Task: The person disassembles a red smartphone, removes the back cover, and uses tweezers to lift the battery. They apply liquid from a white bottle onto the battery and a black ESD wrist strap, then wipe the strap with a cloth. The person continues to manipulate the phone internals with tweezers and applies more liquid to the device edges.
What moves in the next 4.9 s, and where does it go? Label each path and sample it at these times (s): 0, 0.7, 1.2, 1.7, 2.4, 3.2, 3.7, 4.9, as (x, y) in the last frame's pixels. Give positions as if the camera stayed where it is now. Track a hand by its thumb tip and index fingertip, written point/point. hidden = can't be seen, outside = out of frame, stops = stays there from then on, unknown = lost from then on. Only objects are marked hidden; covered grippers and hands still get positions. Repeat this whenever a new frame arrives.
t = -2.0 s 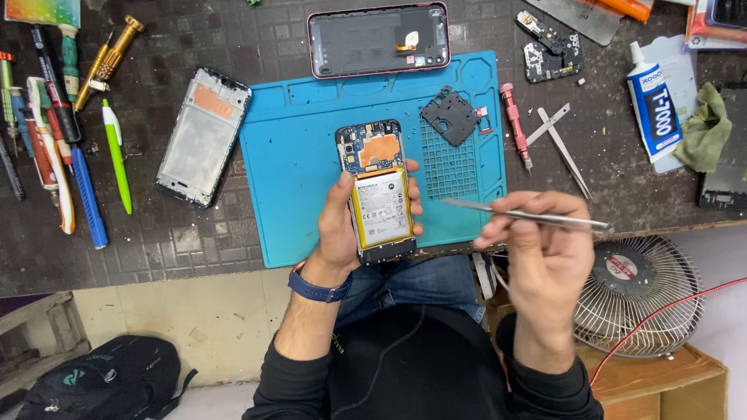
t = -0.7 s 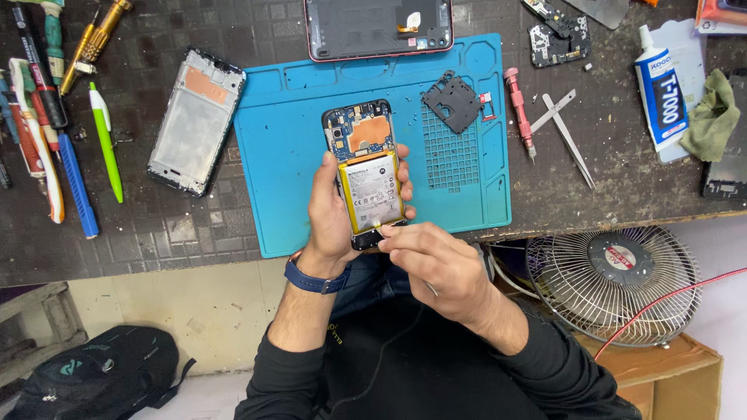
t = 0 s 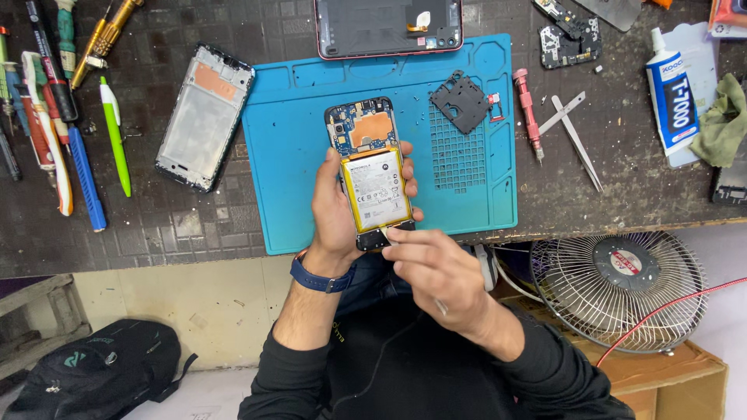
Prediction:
opened smartphone with yellow-edged battery: (370, 174) (368, 171) (368, 171) (367, 170) (366, 172) (375, 174) (370, 174) (350, 176)
slim steel tweezers: (414, 271) (405, 283) (420, 263) (410, 279) (441, 267) (438, 264) (421, 276) (452, 255)
left hand: (328, 147)/(407, 144) (323, 146)/(404, 141) (324, 147)/(401, 140) (324, 145)/(401, 140) (323, 145)/(398, 136) (333, 149)/(410, 144) (327, 149)/(401, 143) (303, 169)/(366, 136)
right hand: (403, 262)/(402, 261) (387, 261)/(398, 273) (397, 250)/(400, 255) (384, 262)/(396, 268) (406, 253)/(426, 260) (408, 254)/(419, 254) (395, 265)/(401, 262) (416, 247)/(426, 246)

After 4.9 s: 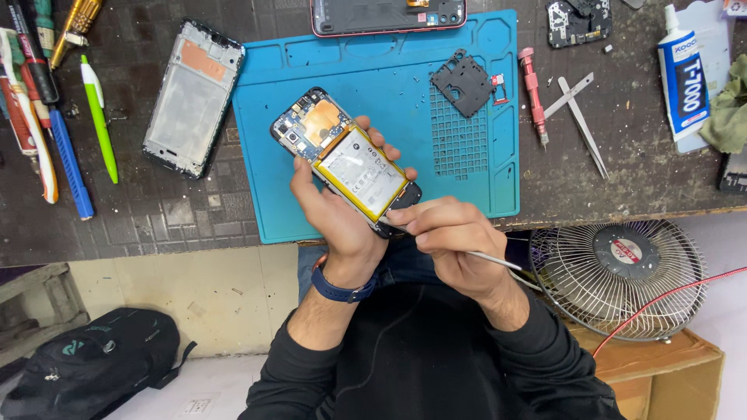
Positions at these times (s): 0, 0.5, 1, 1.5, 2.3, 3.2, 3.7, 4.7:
opened smartphone with yellow-edged battery: (347, 163) (352, 161) (351, 162) (344, 165) (328, 175) (317, 176) (310, 186) (313, 186)
slim steel tweezers: (453, 246) (434, 238) (432, 272) (444, 235) (426, 281) (432, 253) (412, 306) (448, 237)
left hand: (298, 156)/(363, 120) (306, 147)/(381, 126) (301, 150)/(374, 125) (296, 154)/(364, 129) (277, 175)/(338, 136) (271, 205)/(321, 135) (267, 217)/(307, 145) (276, 207)/(311, 146)
right hand: (416, 238)/(426, 237) (407, 234)/(405, 239) (395, 252)/(402, 251) (398, 223)/(402, 229) (383, 255)/(394, 251) (390, 237)/(398, 229) (380, 266)/(382, 261) (393, 232)/(401, 224)

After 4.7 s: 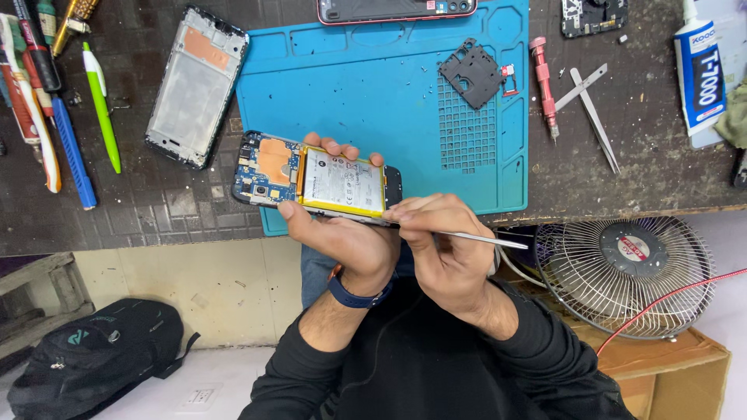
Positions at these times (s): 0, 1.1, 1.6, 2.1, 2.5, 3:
opened smartphone with yellow-edged battery: (316, 178) (315, 174) (319, 174) (321, 172) (326, 179) (325, 165)
slim steel tweezers: (455, 233) (498, 241) (455, 234) (425, 274) (419, 290) (425, 279)
left hand: (279, 200)/(315, 138) (273, 193)/(315, 134) (282, 196)/(318, 132) (285, 190)/(319, 133) (293, 191)/(327, 142) (283, 174)/(330, 128)
right hand: (399, 227)/(407, 219) (439, 232)/(436, 215) (403, 224)/(417, 220) (396, 237)/(396, 235) (397, 248)/(406, 258) (386, 238)/(399, 244)

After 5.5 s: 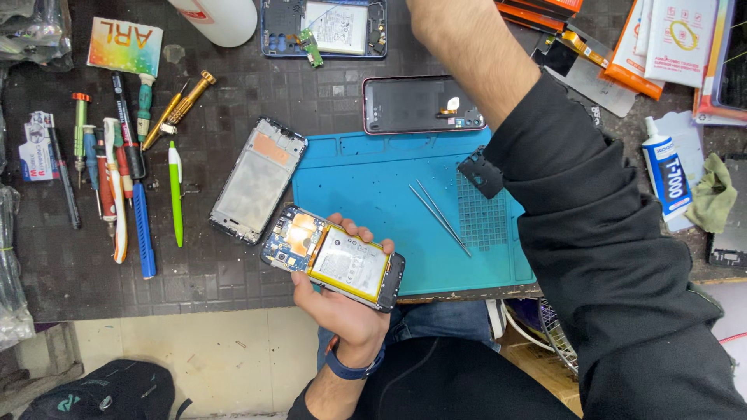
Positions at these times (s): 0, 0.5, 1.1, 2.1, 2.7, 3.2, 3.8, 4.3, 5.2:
opened smartphone with yellow-edged battery: (334, 259) (339, 261) (367, 257) (395, 234) (396, 226) (392, 216) (393, 213) (393, 227) (283, 342)
white plastic bottle: (217, 16) outside (355, 119) (563, 259) (582, 273) (582, 280) (578, 281) (519, 265) (284, 173)
left hand: (295, 269)/(336, 218) (299, 265)/(345, 219) (324, 246)/(376, 215) (360, 223)/(421, 195) (363, 218)/(434, 191) (362, 217)/(443, 190) (362, 216)/(440, 191) (354, 215)/(406, 184) (218, 347)/(300, 272)

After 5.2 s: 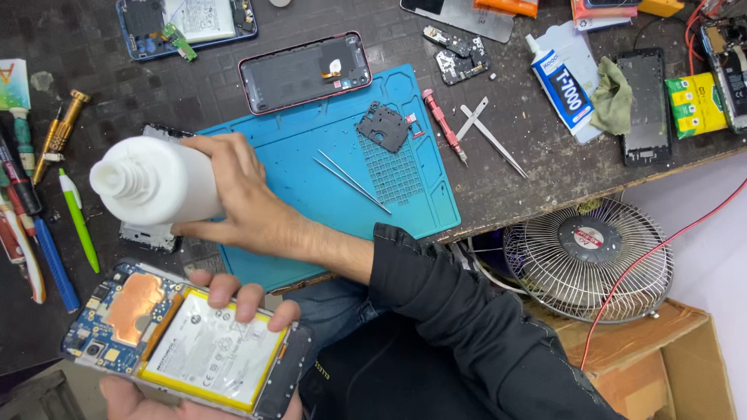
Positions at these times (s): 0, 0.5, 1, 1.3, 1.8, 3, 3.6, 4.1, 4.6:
opened smartphone with yellow-edged battery: (190, 344) (284, 320) (333, 276) (339, 271) (351, 267) (383, 256) (406, 241) (385, 290) (387, 296)
white plastic bottle: (163, 181) (199, 177) stops
blue T-7000 glue tube: (561, 87) (573, 99) (478, 63) stops
glossy black ESD Plus card: (577, 64) (577, 64) (577, 64) (572, 93) (533, 150) (678, 99) (442, 119) (487, 156) (476, 174)
left hand: (104, 363)/(204, 274) (210, 322)/(302, 266) (282, 266)/(352, 233) (289, 257)/(358, 227) (303, 249)/(373, 222) (368, 274)/(390, 213) (377, 265)/(382, 219) (357, 276)/(366, 241) (369, 296)/(396, 252)
right hand: (177, 233)/(186, 139) (460, 120)/(492, 74) (555, 104)/(571, 88) (559, 175)/(582, 156) (533, 230)/(557, 199) (687, 145)/(660, 139) (478, 173)/(458, 170) (464, 236)/(470, 217) (438, 257)/(458, 223)

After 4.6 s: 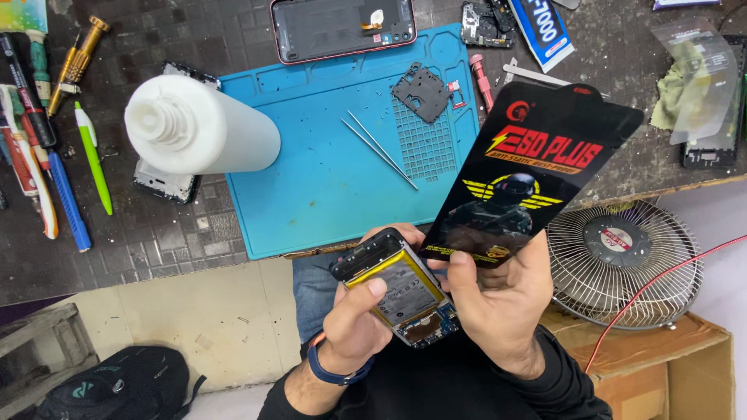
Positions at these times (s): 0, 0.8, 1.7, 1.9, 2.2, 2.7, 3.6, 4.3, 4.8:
opened smartphone with yellow-edged battery: (394, 288) (356, 215) (342, 189) (343, 186) (342, 188) (343, 187) (345, 185) stops
white plastic bottle: (202, 128) (202, 128) (202, 128) (202, 128) (202, 128) (202, 128) (345, 51) (385, 67) (379, 70)
glossy black ESD Plus card: (528, 175) (467, 96) (398, 69) (397, 71) (394, 76) (392, 69) (390, 123) (367, 79) (368, 82)
left hand: (376, 287)/(409, 239) (292, 163)/(378, 159) (288, 131)/(361, 136) (289, 128)/(363, 139) (286, 129)/(362, 137) (275, 133)/(325, 118) (274, 120)/(352, 121) (276, 119)/(352, 121) (279, 116)/(354, 121)
right hand: (456, 250)/(484, 215) (393, 184)/(395, 177) (370, 152)/(374, 155) (370, 155)/(372, 157) (367, 158)/(371, 158) (226, 202)/(223, 89) (380, 77)/outside (406, 8)/(358, 19) (413, 25)/(359, 26)

